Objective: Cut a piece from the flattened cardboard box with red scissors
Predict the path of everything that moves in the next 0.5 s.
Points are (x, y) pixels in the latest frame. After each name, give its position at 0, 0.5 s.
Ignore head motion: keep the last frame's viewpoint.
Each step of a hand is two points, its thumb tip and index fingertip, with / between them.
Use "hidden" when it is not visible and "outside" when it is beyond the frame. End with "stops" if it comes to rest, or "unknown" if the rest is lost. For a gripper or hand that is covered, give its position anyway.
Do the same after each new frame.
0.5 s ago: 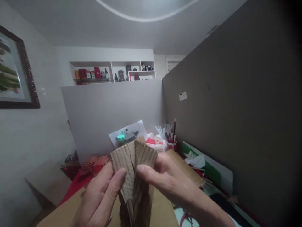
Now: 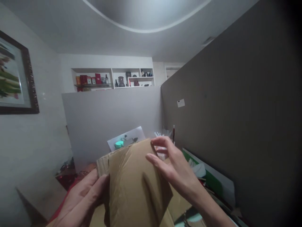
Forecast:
printed brown cardboard sheet: (134, 186) (120, 176)
left hand: (107, 169)/(111, 160) (94, 163)/(96, 162)
right hand: (147, 155)/(151, 145) (138, 170)/(142, 147)

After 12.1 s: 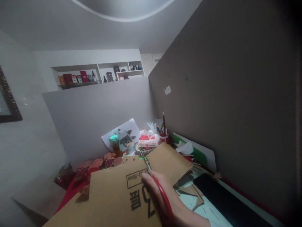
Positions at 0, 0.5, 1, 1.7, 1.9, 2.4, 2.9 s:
printed brown cardboard sheet: hidden hidden (118, 213) (118, 201) (118, 200) (90, 195) (121, 207)
red-handled scissors: hidden (157, 169) (156, 172) (154, 183) (154, 184) (145, 196) (155, 178)

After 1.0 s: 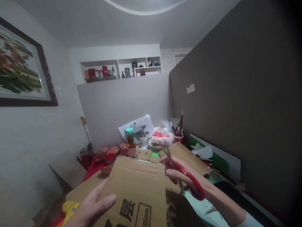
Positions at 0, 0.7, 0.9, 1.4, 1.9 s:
printed brown cardboard sheet: (136, 194) (137, 184) (136, 183) (113, 174) (138, 190)
red-handled scissors: (176, 166) (171, 176) (171, 177) (161, 186) (171, 173)
left hand: (116, 191)/(116, 175) (114, 176)/(116, 170) (134, 184)/(132, 180) (114, 177)/(106, 170) (135, 189)/(131, 182)
right hand: (166, 169)/(164, 169) (158, 177)/(152, 169) (159, 174)/(156, 172) (153, 201)/(156, 191) (158, 176)/(161, 172)

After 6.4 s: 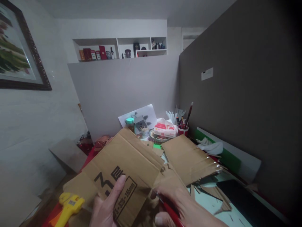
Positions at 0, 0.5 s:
right hand: (149, 215)/(156, 213) (149, 222)/(158, 214)

